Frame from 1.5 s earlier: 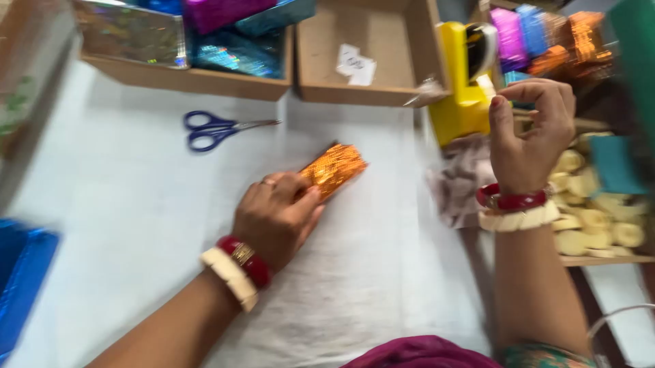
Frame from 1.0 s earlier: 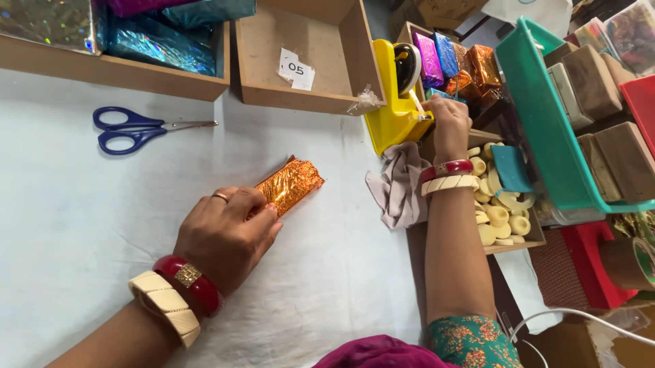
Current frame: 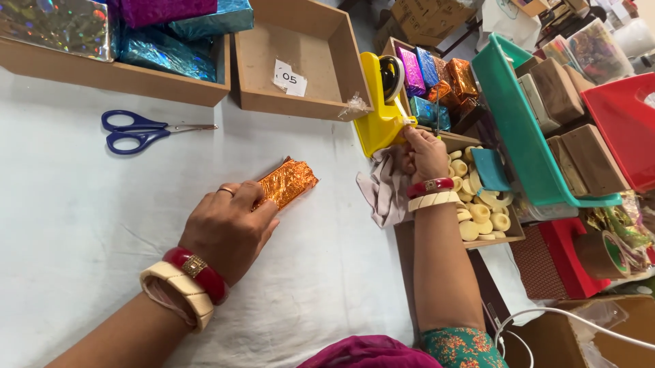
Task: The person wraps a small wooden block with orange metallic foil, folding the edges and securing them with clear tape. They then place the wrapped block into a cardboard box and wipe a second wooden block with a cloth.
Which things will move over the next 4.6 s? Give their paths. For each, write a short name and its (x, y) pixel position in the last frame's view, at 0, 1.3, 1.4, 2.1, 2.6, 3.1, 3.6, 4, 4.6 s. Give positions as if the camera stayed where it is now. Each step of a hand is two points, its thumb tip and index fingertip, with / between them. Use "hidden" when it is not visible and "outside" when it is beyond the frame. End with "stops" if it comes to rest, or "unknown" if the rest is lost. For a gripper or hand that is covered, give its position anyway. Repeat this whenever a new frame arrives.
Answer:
orange foil-wrapped block: (279, 186) (278, 191) (279, 189) (276, 184) (270, 188) (282, 184) (259, 184) (268, 183) (262, 180)
left hand: (272, 223)/(264, 210) (277, 221)/(272, 223) (279, 221)/(273, 221) (275, 216)/(264, 212) (269, 214)/(260, 200) (228, 163)/(243, 160) (229, 177)/(218, 170) (224, 162)/(217, 165) (213, 191)/(204, 196)
right hand: (410, 127)/(407, 135) (295, 203)/(310, 202) (295, 203)/(311, 201) (304, 198)/(328, 197) (295, 189)/(311, 166) (311, 170)/(300, 157) (307, 161)/(300, 158) (308, 163)/(304, 163) (306, 193)/(320, 200)

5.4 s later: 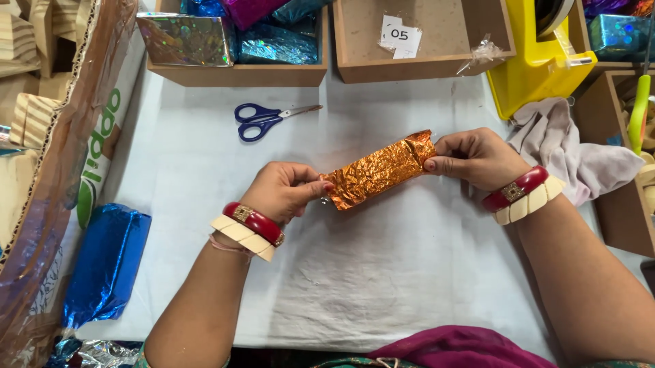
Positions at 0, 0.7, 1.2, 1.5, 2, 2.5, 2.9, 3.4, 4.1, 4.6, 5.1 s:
orange foil-wrapped block: (379, 171) (373, 163) (372, 163) (371, 160) (371, 161) (370, 161) (362, 161) (360, 161) (354, 174) (359, 164) (361, 162)
left hand: (328, 183)/(327, 192) (314, 183)/(318, 193) (310, 183)/(307, 192) (325, 196)/(312, 187) (318, 193)/(313, 183) (312, 186)/(309, 180) (291, 157)/(286, 156) (330, 184)/(325, 179) (318, 195)/(307, 184) (318, 203)/(313, 190) (317, 203)/(315, 198)
right hand: (428, 163)/(431, 172) (337, 224)/(332, 190) (339, 208)/(333, 200) (338, 206)/(332, 196) (341, 208)/(332, 196) (341, 208)/(332, 198) (340, 210)/(334, 189) (361, 178)/(361, 168) (464, 99)/(459, 96) (354, 204)/(345, 191) (343, 214)/(337, 204)

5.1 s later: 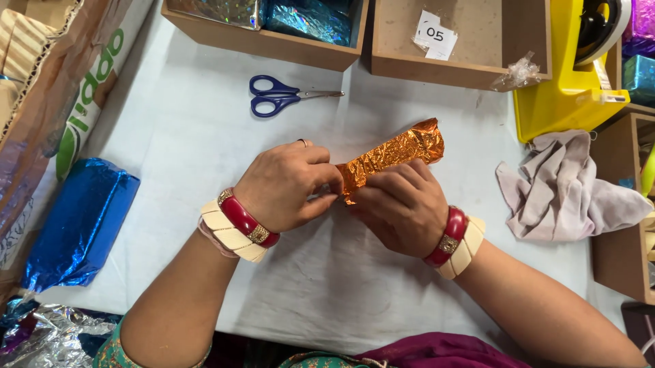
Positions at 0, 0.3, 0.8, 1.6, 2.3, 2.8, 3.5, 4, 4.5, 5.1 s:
left hand: (332, 196)/(331, 190) (335, 197)/(332, 187) (337, 194)/(331, 184) (370, 225)/(367, 153) (340, 184)/(335, 181) (332, 190)/(327, 183) (339, 177)/(338, 177) (353, 198)/(356, 190) (344, 183)/(352, 182) (341, 174)/(334, 175)
right hand: (357, 211)/(355, 200) (354, 205)/(353, 198) (359, 207)/(350, 202) (452, 155)/(442, 133) (380, 189)/(370, 179) (379, 187)/(371, 175) (383, 181)/(378, 171) (370, 201)/(371, 186) (389, 195)/(385, 190) (534, 77)/(540, 82)

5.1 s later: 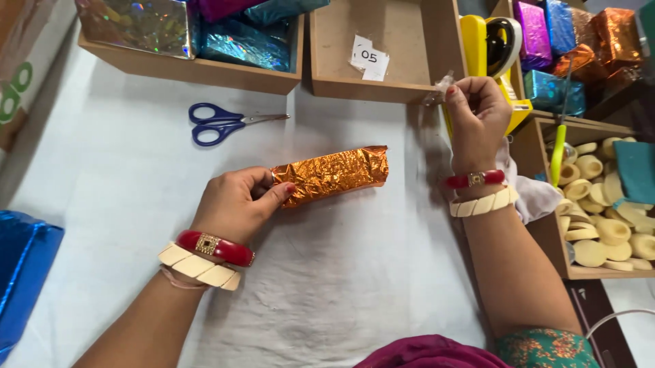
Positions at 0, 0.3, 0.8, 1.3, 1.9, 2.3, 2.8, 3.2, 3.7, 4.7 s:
orange foil-wrapped block: (329, 176) (330, 174) (323, 172) (325, 176) (329, 177) (330, 176) (329, 165) (326, 186) (336, 186) (342, 195)
left hand: (288, 187)/(281, 188) (285, 184)/(278, 185) (282, 177)/(278, 184) (266, 164)/(258, 164) (309, 202)/(311, 150) (293, 192)/(290, 130) (303, 195)/(275, 117) (336, 205)/(312, 144) (345, 210)/(313, 159) (356, 211)/(326, 181)
right hand: (451, 85)/(456, 90) (448, 84)/(455, 84) (343, 181)/(339, 140) (448, 86)/(456, 92) (474, 107)/(475, 63) (350, 214)/(345, 135) (356, 195)/(358, 139) (349, 228)/(361, 158) (400, 179)/(401, 163) (359, 204)/(366, 191)

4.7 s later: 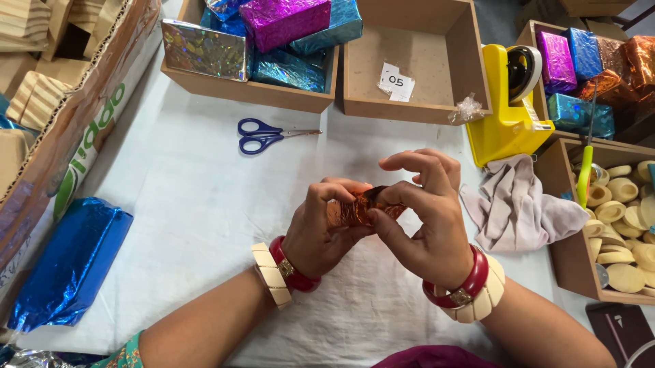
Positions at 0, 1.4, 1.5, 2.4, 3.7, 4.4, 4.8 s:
orange foil-wrapped block: (360, 209) (363, 197) (361, 196) (370, 205) (367, 198) (366, 197) (360, 194)
left hand: (373, 224)/(347, 195) (367, 226)/(353, 202) (365, 222)/(353, 202) (371, 229)/(373, 215) (366, 221)/(347, 194) (368, 220)/(342, 193) (366, 218)/(342, 189)
right hand: (375, 217)/(382, 205) (397, 226)/(391, 195) (395, 230)/(389, 194) (388, 193)/(385, 180) (370, 224)/(389, 204) (369, 220)/(399, 200) (397, 229)/(409, 222)

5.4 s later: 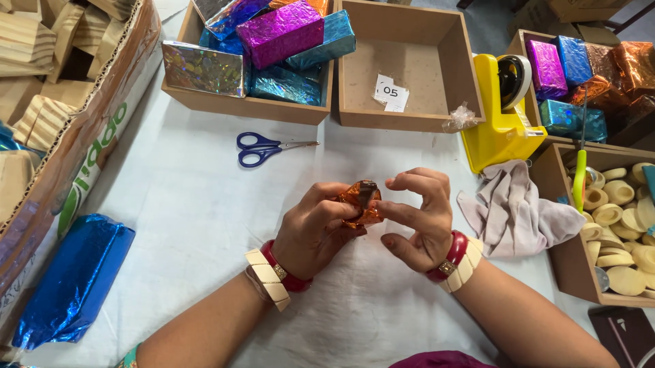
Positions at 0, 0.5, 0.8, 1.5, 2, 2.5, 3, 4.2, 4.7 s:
orange foil-wrapped block: (358, 204) (357, 204) (356, 201) (363, 217) (362, 211) (361, 215) (358, 211) (365, 220) (368, 217)
left hand: (365, 229)/(352, 207) (369, 226)/(351, 215) (361, 216)/(341, 193) (366, 201)/(365, 195) (370, 216)/(360, 190) (355, 213)/(353, 202) (349, 209)/(354, 187) (355, 226)/(358, 214) (363, 240)/(365, 220)
right hand: (382, 237)/(375, 202) (371, 238)/(369, 204) (369, 222)/(369, 205) (368, 224)/(361, 181) (370, 224)/(365, 178) (374, 219)/(360, 179) (371, 204)/(373, 198) (375, 244)/(372, 216) (376, 238)/(373, 218)

